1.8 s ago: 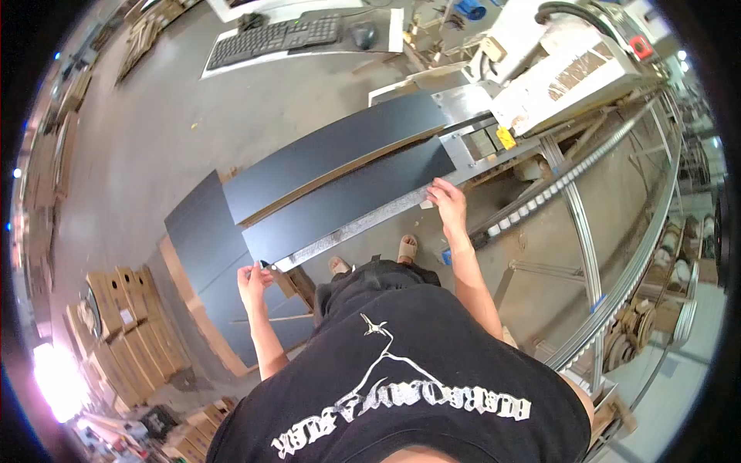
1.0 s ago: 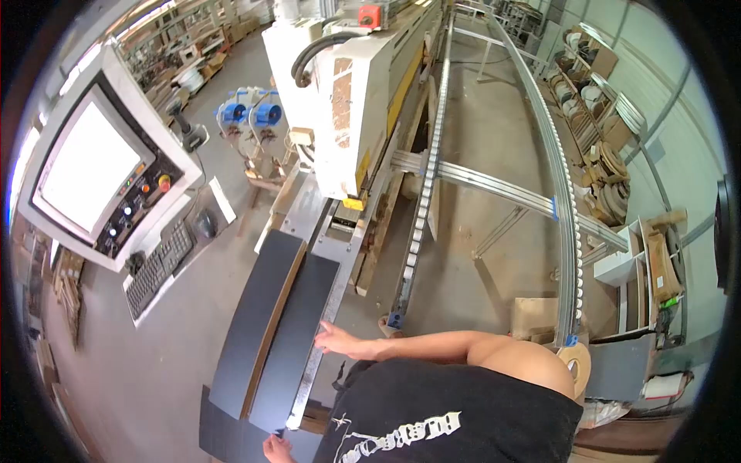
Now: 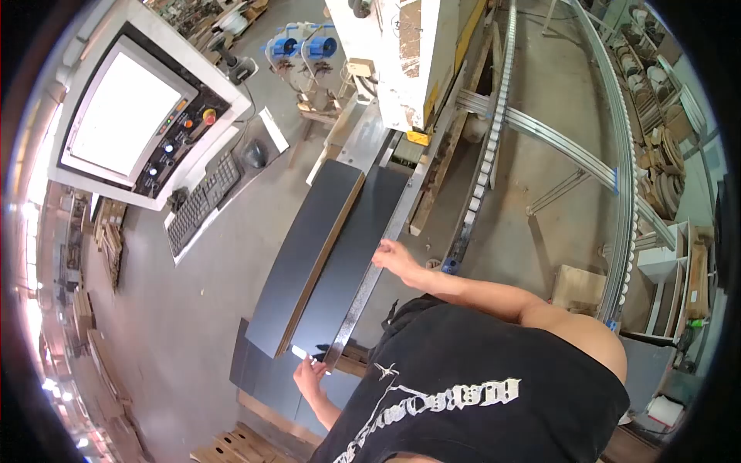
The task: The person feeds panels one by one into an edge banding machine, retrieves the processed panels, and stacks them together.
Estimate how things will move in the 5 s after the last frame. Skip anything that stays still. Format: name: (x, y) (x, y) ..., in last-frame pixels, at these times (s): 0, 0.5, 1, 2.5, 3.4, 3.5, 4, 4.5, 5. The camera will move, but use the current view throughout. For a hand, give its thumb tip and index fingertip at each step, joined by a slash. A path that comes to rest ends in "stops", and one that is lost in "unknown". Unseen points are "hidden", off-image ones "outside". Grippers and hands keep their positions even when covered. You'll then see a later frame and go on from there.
long dark gray panel: (348, 259) (368, 219) (392, 177) hidden hidden hidden hidden hidden hidden
left hand: (306, 355)/(314, 359) (326, 310)/(335, 317) (354, 248)/(364, 258) unknown
right hand: (374, 254)/(375, 245) (401, 201)/(404, 198) (437, 151)/(434, 143) (405, 234)/(400, 225) (382, 248)/(374, 241) (375, 249)/(367, 242) (380, 243)/(372, 239) (378, 247)/(370, 243) (379, 249)/(370, 245)

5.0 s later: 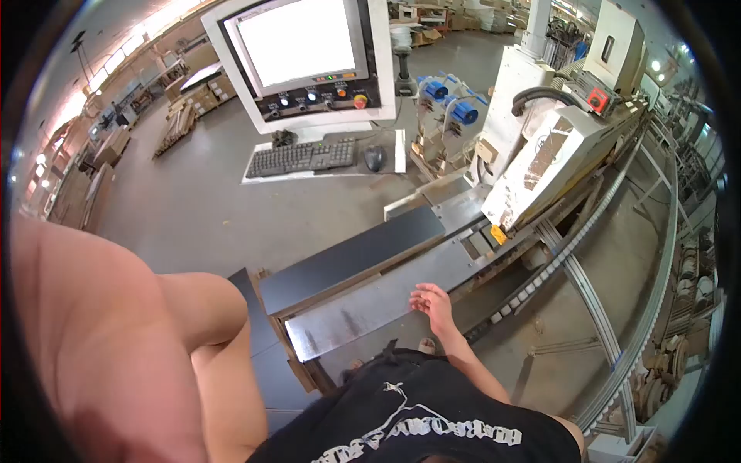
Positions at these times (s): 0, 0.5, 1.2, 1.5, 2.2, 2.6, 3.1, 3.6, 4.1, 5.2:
long dark gray panel: (352, 258) (355, 258) (366, 313) (380, 297) (379, 291) (390, 283) (433, 259) (472, 243) (484, 232) hidden
long dark gray panel: hidden hidden (353, 259) (353, 259) (353, 259) (353, 259) (353, 259) (353, 259) (353, 259) (368, 308)
right hand: (425, 293)/(419, 287) (443, 242)/(449, 227) (456, 291)/(458, 286) (465, 285)/(467, 279) (407, 306)/(412, 297) (420, 296)/(421, 290) (481, 263)/(481, 256) (522, 236)/(521, 233) (458, 263)/(457, 253) (459, 287)/(458, 280)

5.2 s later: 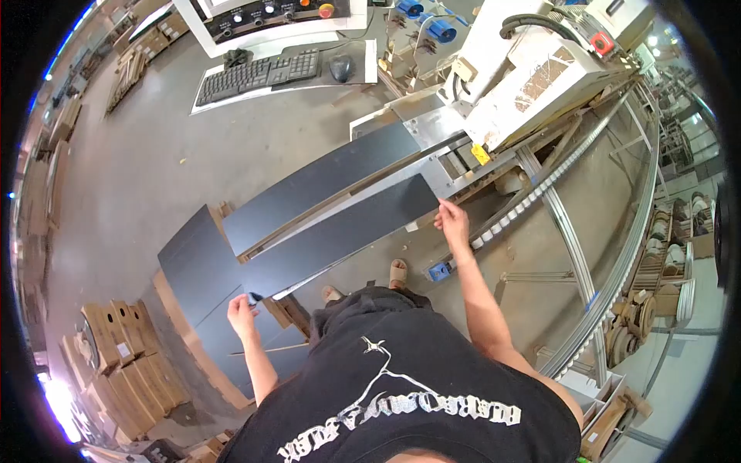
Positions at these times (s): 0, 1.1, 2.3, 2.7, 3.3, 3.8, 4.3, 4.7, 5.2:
long dark gray panel: (339, 234) (352, 213) (407, 185) (440, 166) (467, 156) hidden hidden hidden hidden
long dark gray panel: (317, 184) (317, 184) (317, 184) (317, 184) (317, 184) (320, 181) (309, 239) (322, 251) (325, 237)
left hand: (244, 297)/(246, 297) (264, 280)/(268, 287) (330, 238)/(332, 248) (393, 201)/(392, 212) (344, 198)/(346, 199) (240, 243)/(230, 242) (220, 293)/(216, 295) (238, 310)/(233, 312) (248, 301)/(243, 302)
right hand: (440, 209)/(439, 201) (388, 227)/(388, 217) (446, 186)/(441, 185) (498, 170)/(493, 165) (476, 189)/(475, 181) (414, 161)/(423, 145) (415, 210)/(414, 207) (431, 219)/(427, 214) (421, 211)/(422, 201)

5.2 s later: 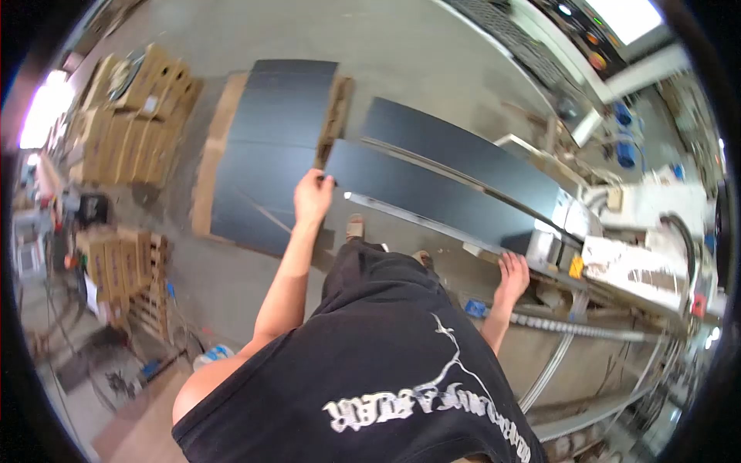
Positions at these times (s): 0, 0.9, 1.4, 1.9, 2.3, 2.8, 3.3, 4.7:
long dark gray panel: (434, 197) (461, 202) (461, 205) (460, 203) (467, 206) (493, 216) (530, 234) hidden
left hand: (330, 179)/(323, 174) (333, 170)/(328, 171) (332, 165)/(324, 168) (333, 164)/(324, 170) (346, 168)/(331, 174) (385, 182)/(366, 188) (454, 210)/(440, 214) (386, 124)/(369, 110)
right hand: (518, 262)/(522, 254) (477, 243)/(486, 237) (479, 245)/(486, 238) (479, 244)/(486, 238) (484, 244)/(490, 239) (509, 252)/(511, 248) (545, 264)/(547, 261) (547, 231)/(559, 224)

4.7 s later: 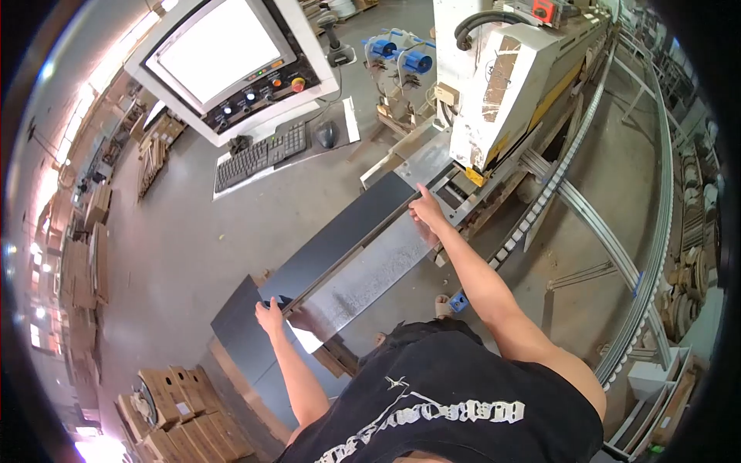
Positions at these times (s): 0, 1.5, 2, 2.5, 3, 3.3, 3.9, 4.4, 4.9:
long dark gray panel: (338, 237) (356, 276) (355, 273) (356, 273) (356, 275) (358, 272) (385, 246) (419, 216) (438, 199)
left hand: (272, 298)/(260, 301) (289, 332)/(282, 341) (288, 330)/(281, 340) (287, 332)/(283, 341) (281, 342)/(286, 347) (284, 336)/(289, 346) (310, 309)/(315, 320) (368, 258)/(371, 268) (411, 220)/(419, 226)
right hand: (414, 205)/(417, 187) (430, 232)/(432, 220) (429, 231)/(433, 220) (430, 232)/(433, 220) (395, 277)/(394, 270) (383, 277)/(383, 273) (418, 239)/(415, 245) (481, 197)/(479, 193) (507, 166)/(506, 164)

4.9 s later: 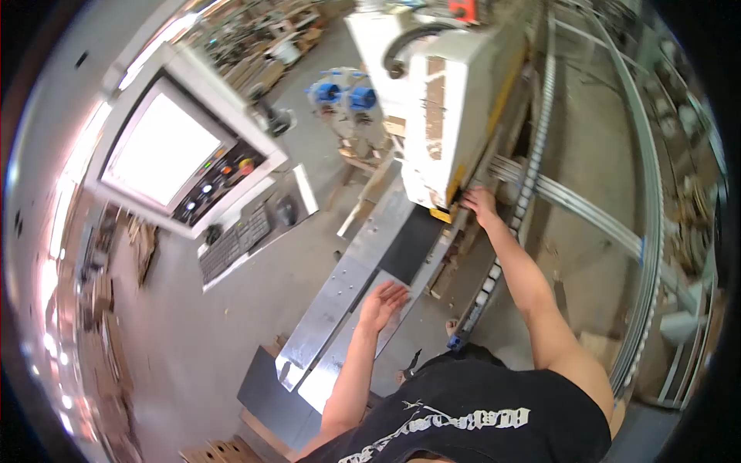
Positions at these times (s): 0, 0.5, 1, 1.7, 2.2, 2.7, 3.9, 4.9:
bunch of dark gray panels: outside outside outside outside outside outside (358, 460) outside
left hand: (384, 283)/(395, 284) (348, 376)/(359, 389) outside outside outside outside outside outside
right hand: (473, 191)/(472, 188) (359, 347)/(348, 352) outside outside outside outside (380, 431)/(382, 426) (385, 445)/(387, 437)

